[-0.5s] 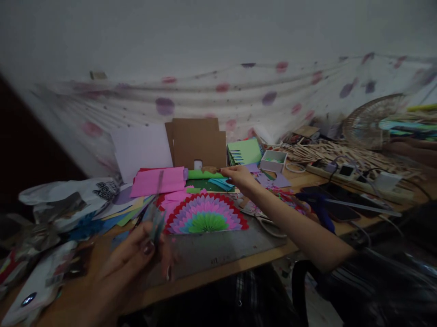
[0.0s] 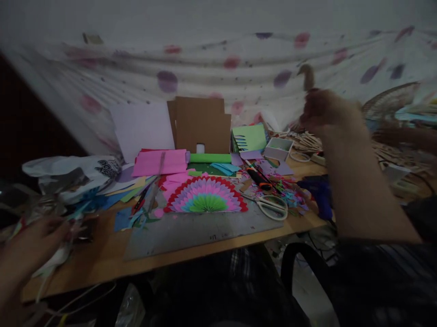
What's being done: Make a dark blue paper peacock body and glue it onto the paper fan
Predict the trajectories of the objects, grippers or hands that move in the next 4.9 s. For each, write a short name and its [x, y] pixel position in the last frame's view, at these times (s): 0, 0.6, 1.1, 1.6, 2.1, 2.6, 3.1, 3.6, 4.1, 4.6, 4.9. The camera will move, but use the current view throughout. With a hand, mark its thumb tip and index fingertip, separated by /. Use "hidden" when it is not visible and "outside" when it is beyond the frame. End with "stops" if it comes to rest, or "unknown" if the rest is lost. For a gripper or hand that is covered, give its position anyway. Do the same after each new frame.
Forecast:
dark blue paper peacock body: [216, 150] [218, 149] [208, 166] [204, 156] [207, 149] [232, 135] [229, 134] [223, 147] [244, 143] [208, 140] [216, 139]
teal tweezers: [164, 190] [169, 182] [161, 175] [175, 185] [190, 192] [124, 218] [161, 206] [195, 193] [150, 180] [161, 181] [165, 189]

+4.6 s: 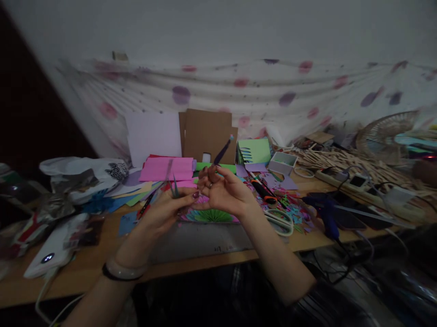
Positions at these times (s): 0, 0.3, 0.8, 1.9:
dark blue paper peacock body: [222, 153] [229, 152] [222, 158] [221, 169]
teal tweezers: [175, 189] [176, 197] [199, 227] [192, 216]
left hand: [204, 198]/[196, 197] [199, 198]/[195, 204] [201, 220]/[212, 216] [202, 224]/[206, 220]
right hand: [207, 167]/[215, 170] [216, 162]/[223, 165] [214, 170]/[221, 174] [216, 181]/[220, 185]

